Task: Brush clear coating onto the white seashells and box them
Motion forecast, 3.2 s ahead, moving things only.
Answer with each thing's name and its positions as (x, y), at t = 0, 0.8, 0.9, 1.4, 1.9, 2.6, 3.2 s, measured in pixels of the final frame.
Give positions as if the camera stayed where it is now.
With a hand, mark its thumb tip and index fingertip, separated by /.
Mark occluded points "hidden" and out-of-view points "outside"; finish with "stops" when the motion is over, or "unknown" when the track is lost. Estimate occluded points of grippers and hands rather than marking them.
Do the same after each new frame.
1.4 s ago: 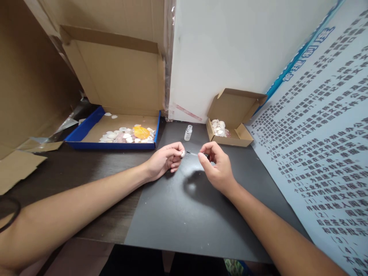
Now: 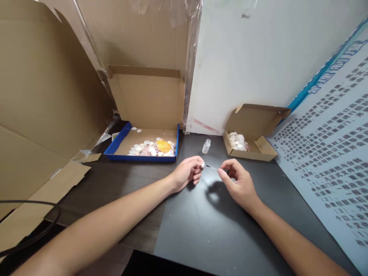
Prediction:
small coating brush with black cap: (219, 170) (217, 156) (216, 153) (212, 163) (211, 164) (209, 169) (213, 167)
small white seashell: (202, 164) (201, 160) (199, 160) (198, 159) (197, 160) (196, 160) (206, 171)
left hand: (203, 165)/(200, 167) (202, 159)/(200, 163) (200, 159)/(198, 163) (200, 158)/(197, 162) (199, 160)/(196, 162) (198, 160)/(196, 162) (209, 171)/(204, 175)
right hand: (220, 170)/(222, 172) (220, 157)/(216, 157) (220, 155)/(215, 155) (214, 164)/(211, 164) (213, 166)/(212, 166) (210, 170)/(211, 171) (208, 169)/(215, 167)

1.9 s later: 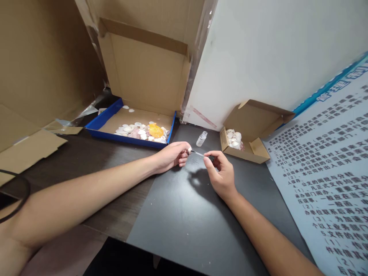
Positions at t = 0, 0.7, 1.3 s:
small white seashell: (189, 150) (188, 149) (197, 162)
left hand: (191, 151)/(188, 152) (190, 150)/(188, 152) (200, 162)/(195, 166)

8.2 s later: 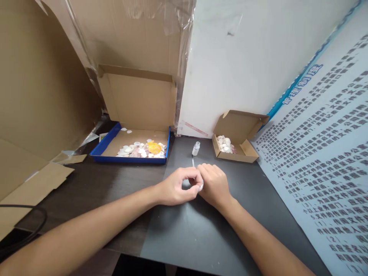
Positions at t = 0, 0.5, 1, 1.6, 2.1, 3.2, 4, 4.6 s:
small coating brush with black cap: (194, 166) (203, 165) (204, 167) (204, 169) (202, 169) (211, 158) (198, 162) (199, 162)
small white seashell: (200, 187) (198, 178) hidden hidden hidden hidden hidden hidden
small white seashell: (129, 132) (129, 132) (129, 132) (129, 132) hidden (193, 164) (189, 160) (189, 161)
left hand: (201, 188)/(198, 191) (200, 178)/(195, 181) (130, 146)/(126, 147) (128, 147)/(125, 150) (135, 135)/(133, 131) (196, 163)/(195, 163) (193, 163)/(187, 163) (192, 163)/(187, 164)
right hand: (198, 175)/(200, 181) (200, 169)/(204, 175) (202, 171)/(205, 176) (201, 173)/(204, 179) (199, 174)/(201, 180) (213, 162)/(213, 169) (198, 161)/(202, 169) (199, 162)/(202, 168)

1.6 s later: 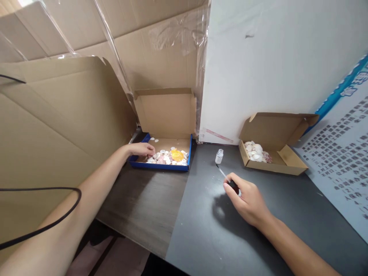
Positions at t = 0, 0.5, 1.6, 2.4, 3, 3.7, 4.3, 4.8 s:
small coating brush with black cap: (227, 179) (225, 179) (236, 167) (221, 171) stops
small white seashell: (156, 140) hidden (220, 175) (212, 168) (212, 167) (212, 166) stops
left hand: (155, 154)/(153, 156) (161, 143)/(159, 140) (219, 172)/(218, 171) (215, 171)/(209, 171) (214, 171)/(209, 172) (213, 172)/(208, 173) (213, 171)/(207, 171) (213, 169)/(207, 170)
right hand: (225, 183)/(228, 190) (222, 184)/(225, 191) (238, 171)/(239, 179) (221, 170)/(226, 178) (222, 171)/(226, 177) (220, 172)/(223, 177) (219, 170)/(221, 176) (220, 170)/(222, 174)

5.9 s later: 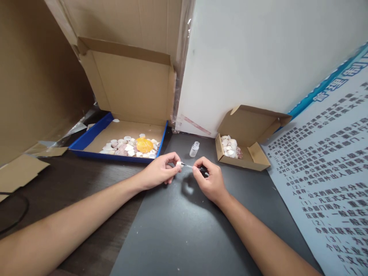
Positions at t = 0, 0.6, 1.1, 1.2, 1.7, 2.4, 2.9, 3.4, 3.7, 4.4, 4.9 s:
small coating brush with black cap: (194, 168) (195, 168) (192, 167) (193, 167) (195, 168) (211, 135) (207, 137) (204, 139) (204, 142) (208, 145) (206, 148)
small clear glass bottle: (194, 150) (194, 150) (194, 150) (194, 150) (194, 150) (194, 150) (194, 150) (194, 148) (197, 150) (201, 153) (201, 154)
small white seashell: (179, 164) (180, 164) (180, 164) (180, 164) (181, 165) (185, 169) (196, 159) (199, 160) (198, 162) hidden hidden
left hand: (186, 167)/(179, 167) (186, 166)/(179, 167) (186, 167)/(178, 167) (186, 167)/(179, 168) (186, 167)/(179, 168) (186, 171)/(182, 172) (197, 162)/(195, 161) (198, 161)/(199, 161) (195, 163)/(199, 162) stops
right hand: (194, 168)/(196, 173) (195, 169)/(197, 174) (192, 169)/(193, 172) (193, 169)/(195, 172) (195, 170)/(198, 173) (211, 137)/(212, 139) (207, 139)/(208, 140) (207, 141)/(205, 142) (208, 144)/(205, 145) (209, 142)/(210, 146) (210, 144)/(211, 147)

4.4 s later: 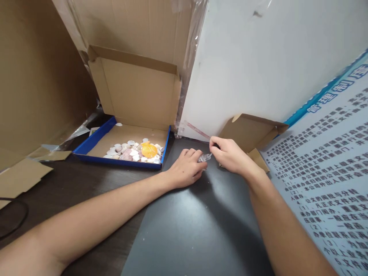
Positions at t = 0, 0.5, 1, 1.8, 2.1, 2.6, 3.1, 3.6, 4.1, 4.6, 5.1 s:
small coating brush with black cap: (212, 152) (210, 154) (213, 154) (213, 151) (212, 152) (210, 153) (211, 152) (212, 152) (214, 150) (216, 148) (219, 146)
small clear glass bottle: (204, 159) (204, 160) (206, 161) (204, 159) (204, 159) (204, 159) (205, 159) (204, 160) (203, 158) (203, 158) (196, 153)
right hand: (213, 148)/(214, 153) (213, 150)/(215, 154) (215, 151)/(216, 156) (212, 153)/(212, 155) (210, 151)/(212, 154) (208, 151)/(202, 149) (207, 147)/(211, 154) (208, 145)/(217, 156) (209, 144)/(217, 157) (212, 142)/(219, 156) (218, 137)/(222, 153)

